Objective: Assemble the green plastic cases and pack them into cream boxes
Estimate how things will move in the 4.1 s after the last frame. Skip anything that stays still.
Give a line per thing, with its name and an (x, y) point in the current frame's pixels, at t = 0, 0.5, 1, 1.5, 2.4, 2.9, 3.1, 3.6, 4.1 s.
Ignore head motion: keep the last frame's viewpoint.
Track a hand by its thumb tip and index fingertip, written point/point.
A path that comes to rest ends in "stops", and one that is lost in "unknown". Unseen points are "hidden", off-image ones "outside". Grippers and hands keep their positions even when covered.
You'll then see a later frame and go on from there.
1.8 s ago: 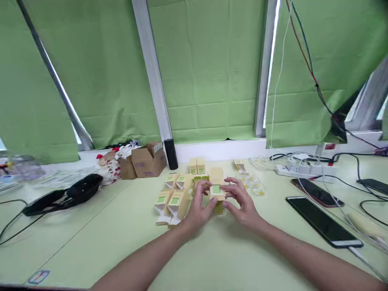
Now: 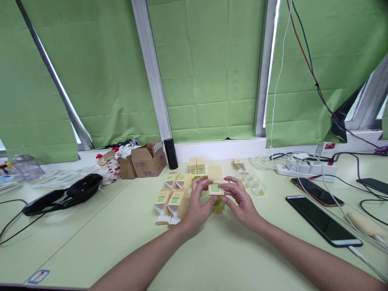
cream cardboard box with green label: (216, 183) (214, 179) (209, 178) (202, 181) (214, 197) (214, 198) (214, 200) (215, 202) (219, 207)
green plastic case with clear lid: (219, 206) (219, 206) (219, 206) (218, 204) (227, 197) (227, 197) (227, 197) (227, 197) (225, 185)
left hand: (217, 195)/(214, 184) (215, 195)/(212, 180) (212, 190)/(204, 177) (205, 184)/(199, 178) (212, 199)/(207, 185) (207, 190)/(208, 187) (207, 194)/(207, 182) (206, 198)/(207, 183) (209, 201)/(211, 184)
right hand: (224, 196)/(219, 187) (221, 201)/(217, 183) (219, 214)/(215, 188) (222, 206)/(215, 192) (231, 201)/(227, 194) (231, 201)/(227, 195) (231, 201)/(227, 194) (232, 200)/(227, 193) (229, 190)/(227, 180)

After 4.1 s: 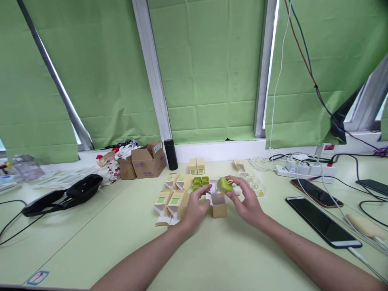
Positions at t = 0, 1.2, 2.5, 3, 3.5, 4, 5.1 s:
green plastic case with clear lid: (225, 186) (220, 197) (219, 201) stops
right hand: (229, 191)/(227, 181) (224, 203)/(221, 195) (220, 197)/(219, 201) (221, 198)/(219, 203) (231, 192)/(224, 190) (230, 193)/(225, 186) (224, 195)/(223, 187)

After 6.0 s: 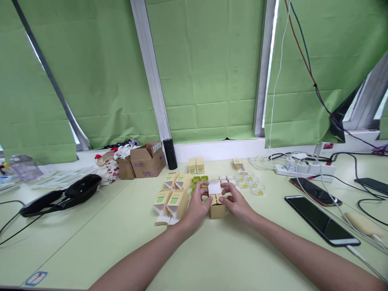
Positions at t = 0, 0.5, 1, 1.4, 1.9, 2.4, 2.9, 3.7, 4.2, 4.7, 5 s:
cream cardboard box with green label: (218, 209) (217, 208) (217, 208) (217, 208) (217, 208) (217, 208) (217, 207) (216, 208) (216, 203) (217, 202) (219, 200)
left hand: (214, 197)/(209, 186) (212, 198)/(211, 192) (215, 197)/(213, 195) (214, 198)/(212, 196) (211, 191)/(213, 192) (214, 194)/(215, 192) (214, 198)/(215, 192) (214, 200)/(216, 193) (209, 195)/(212, 190) (208, 194)/(211, 189) (206, 194)/(209, 189)
right hand: (219, 197)/(220, 188) (219, 197)/(220, 188) (223, 194)/(221, 189) (222, 197)/(220, 193) (222, 200)/(223, 201) (223, 202)/(223, 203) (225, 208)/(222, 206) (225, 207)/(223, 208) (230, 200)/(224, 190) (226, 205)/(221, 190) (230, 200)/(225, 187)

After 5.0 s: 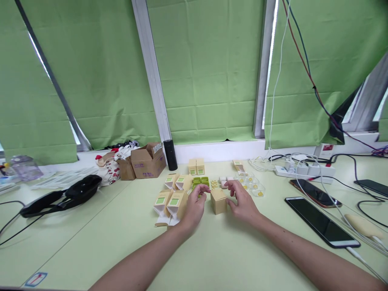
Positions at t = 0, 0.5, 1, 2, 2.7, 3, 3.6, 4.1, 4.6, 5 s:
cream cardboard box with green label: (219, 201) (219, 201) (220, 201) (215, 175) (211, 169) (209, 167) stops
left hand: (206, 194)/(209, 190) (205, 193)/(207, 190) (208, 194)/(209, 188) (212, 181)/(217, 172) (214, 174)/(215, 167) (217, 176)/(218, 169) (221, 178)/(218, 170) (221, 175)/(216, 165) (222, 168)/(218, 165) (224, 169)/(220, 165)
right hand: (230, 201)/(225, 188) (230, 196)/(227, 187) (231, 205)/(228, 205) stops

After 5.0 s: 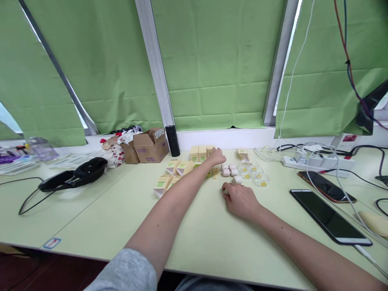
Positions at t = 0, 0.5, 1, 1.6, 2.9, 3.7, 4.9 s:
green plastic case: (195, 180) (195, 180) (195, 180) (196, 179) (205, 185) (216, 183) (215, 181)
left hand: (225, 157)/(222, 153) (196, 164)/(199, 167) (189, 182)/(190, 186) (188, 183)/(190, 187) (193, 192)/(200, 194) (206, 186)/(209, 187) (209, 186)/(213, 176)
right hand: (228, 194)/(226, 192) (228, 195)/(225, 193) (227, 195)/(224, 193) (227, 195)/(224, 192) (224, 193)/(220, 187) (221, 188)/(220, 180) (221, 186)/(219, 175)

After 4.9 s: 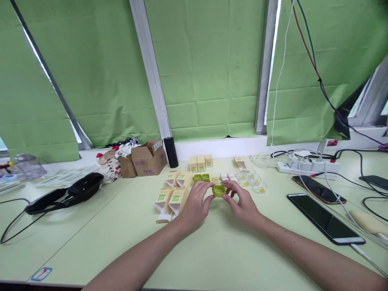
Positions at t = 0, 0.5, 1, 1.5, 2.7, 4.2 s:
green plastic case: (219, 191) (218, 190) (218, 190) (220, 190) (219, 195) (208, 175)
left hand: (212, 196)/(216, 186) (214, 192)/(213, 188) (213, 190)/(215, 192) (212, 192)/(214, 194) (213, 200)/(222, 190) (212, 181)/(205, 170)
right hand: (224, 195)/(222, 184) (223, 198)/(222, 183) (223, 198)/(221, 185) (223, 197)/(221, 185) (220, 197)/(217, 186) (221, 195)/(214, 197)

